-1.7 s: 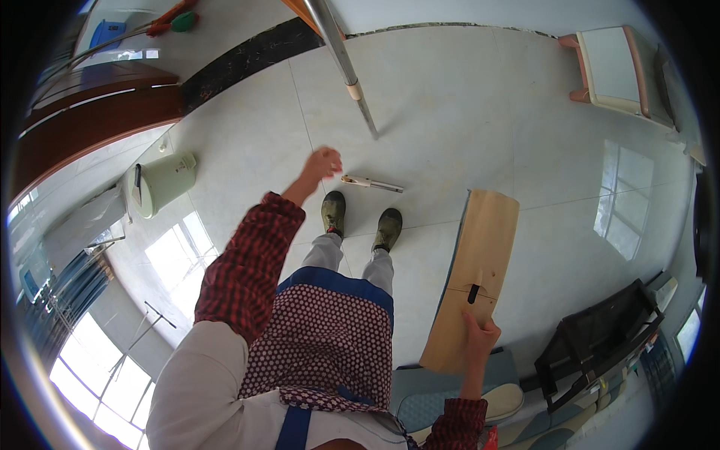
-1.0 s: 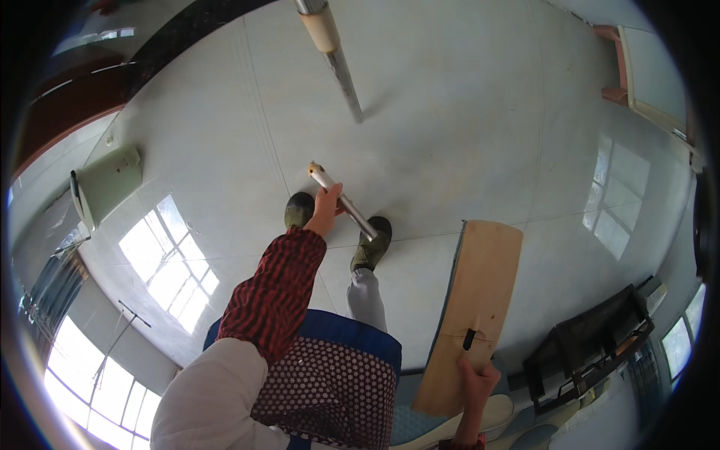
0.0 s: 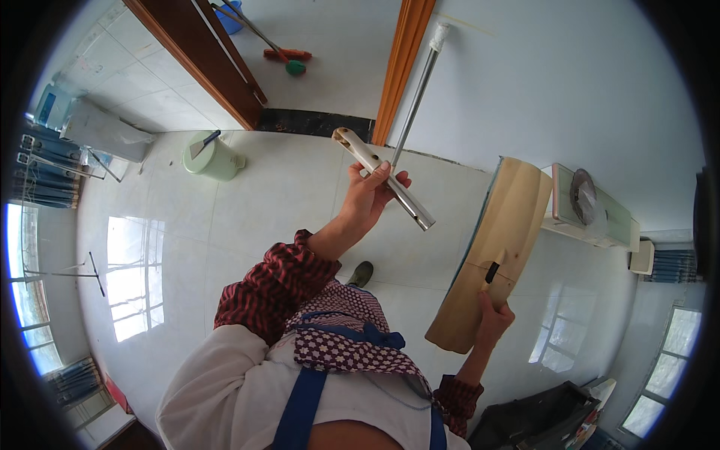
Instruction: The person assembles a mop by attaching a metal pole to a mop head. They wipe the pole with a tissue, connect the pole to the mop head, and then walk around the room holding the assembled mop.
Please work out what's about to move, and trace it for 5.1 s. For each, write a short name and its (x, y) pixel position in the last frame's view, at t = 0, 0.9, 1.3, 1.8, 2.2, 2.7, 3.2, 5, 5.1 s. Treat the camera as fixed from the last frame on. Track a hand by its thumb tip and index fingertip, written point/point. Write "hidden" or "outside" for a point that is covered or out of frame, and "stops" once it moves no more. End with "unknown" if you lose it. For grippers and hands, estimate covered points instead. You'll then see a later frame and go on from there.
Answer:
beige flat mop head: (493, 256) (506, 289) (481, 279) (481, 282) (475, 290) (469, 298) (482, 296) (501, 253) (502, 255)
short white and metal connector tube: (382, 177) (387, 321) (390, 333) (402, 333) (393, 335) (388, 334) (394, 330) (418, 301) (418, 298)
left hand: (385, 164)/(373, 163) (389, 328)/(414, 301) (391, 341)/(417, 311) (401, 341)/(425, 309) (398, 344)/(420, 311) (396, 339)/(416, 311) (405, 338)/(421, 307) (412, 304)/(416, 277) (412, 301)/(414, 275)
right hand: (482, 295)/(487, 291) (481, 327)/(491, 322) (480, 333)/(497, 347) (479, 334)/(495, 347) (475, 340)/(493, 355) (473, 336)/(490, 349) (479, 337)/(498, 349) (476, 295)/(488, 297) (475, 295)/(487, 298)

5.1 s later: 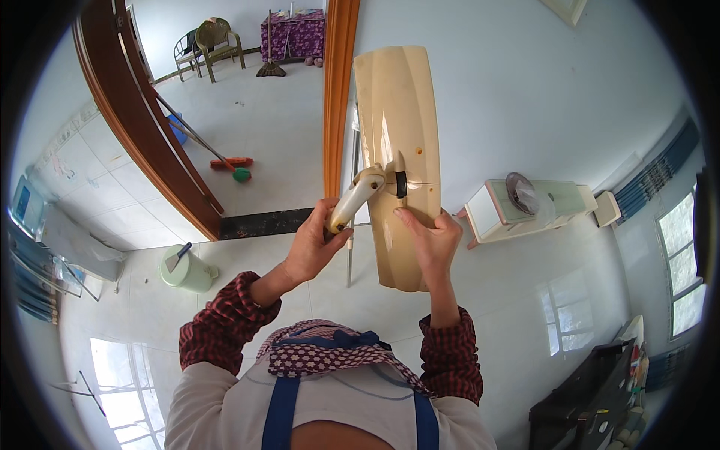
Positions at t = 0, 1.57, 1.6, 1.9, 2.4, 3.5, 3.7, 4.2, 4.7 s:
beige flat mop head: (401, 171) (388, 155) (388, 156) (383, 165) (376, 167) (350, 188) (345, 194) (350, 183) (347, 189)
short white and metal connector tube: (347, 210) (349, 230) (347, 230) (348, 240) (328, 248) (303, 221) (313, 235) (319, 239) (314, 235)
left hand: (353, 235)/(343, 209) (360, 241)/(348, 222) (359, 240)/(348, 222) (362, 242)/(351, 230) (343, 253)/(342, 243) (310, 238)/(309, 217) (322, 250)/(314, 223) (324, 254)/(315, 228) (316, 255)/(310, 227)
right hand: (403, 213)/(418, 218) (387, 199)/(403, 203) (386, 199)/(402, 202) (373, 204)/(390, 205) (373, 216)/(392, 208) (375, 218)/(390, 220) (370, 217)/(395, 227) (376, 214)/(399, 228) (370, 217)/(397, 231)

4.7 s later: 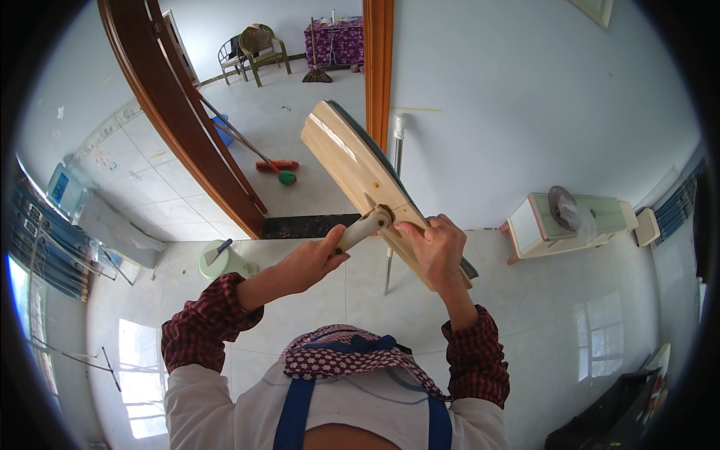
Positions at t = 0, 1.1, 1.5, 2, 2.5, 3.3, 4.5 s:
beige flat mop head: (379, 197) (364, 203) (353, 231) (352, 227) (348, 230) (336, 205) (292, 189)
short white and metal connector tube: (345, 240) (335, 251) (338, 273) (347, 274) (347, 270) (355, 270) (343, 250)
left hand: (345, 260)/(342, 232) (359, 225)/(359, 218) (348, 246)/(358, 244) (353, 249)/(366, 245) (340, 246)/(359, 245) (313, 211)/(351, 203) (296, 202)/(302, 187)
right hand: (401, 225)/(427, 241) (392, 225)/(422, 237) (377, 236)/(404, 236) (372, 230)/(393, 230) (340, 280)/(349, 284) (347, 271)/(350, 288) (330, 253)/(345, 260)

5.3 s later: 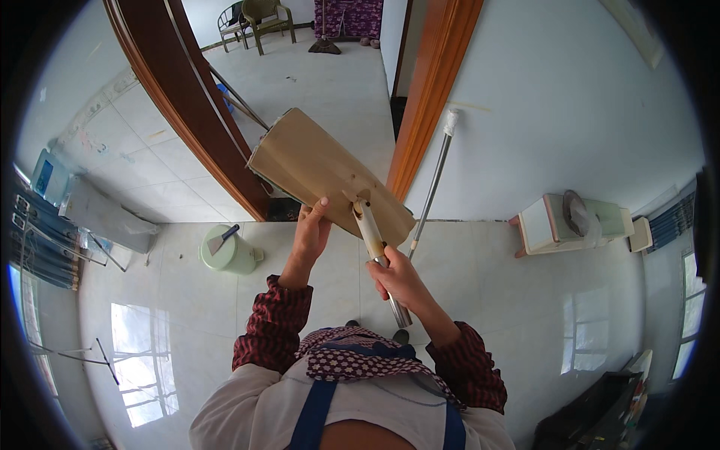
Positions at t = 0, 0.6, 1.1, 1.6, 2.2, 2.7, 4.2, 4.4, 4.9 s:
beige flat mop head: (332, 180) (320, 221) (283, 232) (286, 232) (239, 294) (222, 352) (144, 393) (130, 397) (128, 432)
short white and metal connector tube: (381, 263) (338, 268) (295, 270) (301, 261) (255, 284) (228, 327) (141, 378) (128, 384) (127, 423)
long metal pole: (433, 189) (433, 189) (432, 185) (377, 171) (234, 250) (161, 314) (107, 369) (97, 370) (71, 369)
crumpled white tissue: (452, 119) (452, 119) (456, 120) (362, 141) (226, 229) (130, 300) hidden hidden hidden
left hand: (321, 199)/(325, 184) (339, 244)/(341, 248) (292, 249)/(294, 253) (291, 247)/(290, 247) (245, 290)/(251, 284) (217, 336)/(224, 335) (143, 389)/(142, 384) (127, 393)/(126, 387) (128, 430)/(129, 431)
right hand: (368, 264)/(379, 266) (326, 269)/(330, 268) (446, 146)/(461, 148) (363, 177)/(366, 175) (252, 265)/(257, 259) (195, 325)/(187, 306) (115, 370)/(108, 370) (103, 376)/(98, 377) (79, 373)/(78, 367)

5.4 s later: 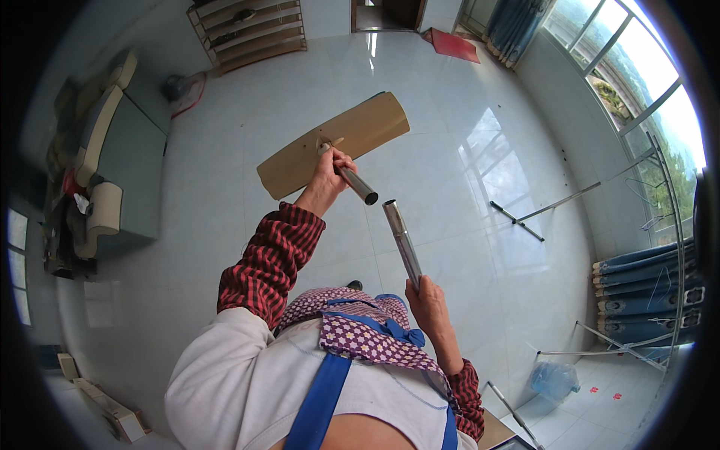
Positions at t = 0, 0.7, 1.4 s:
beige flat mop head: (332, 143) (375, 47) (402, 5)
short white and metal connector tube: (349, 175) (388, 73) (412, 21)
long metal pole: (417, 281) (450, 136) (452, 54)
left hand: (341, 153)/(333, 159) (384, 58)/(380, 61) (411, 15)/(409, 16)
right hand: (408, 285)/(418, 290) (449, 140)/(453, 141) (455, 56)/(456, 58)

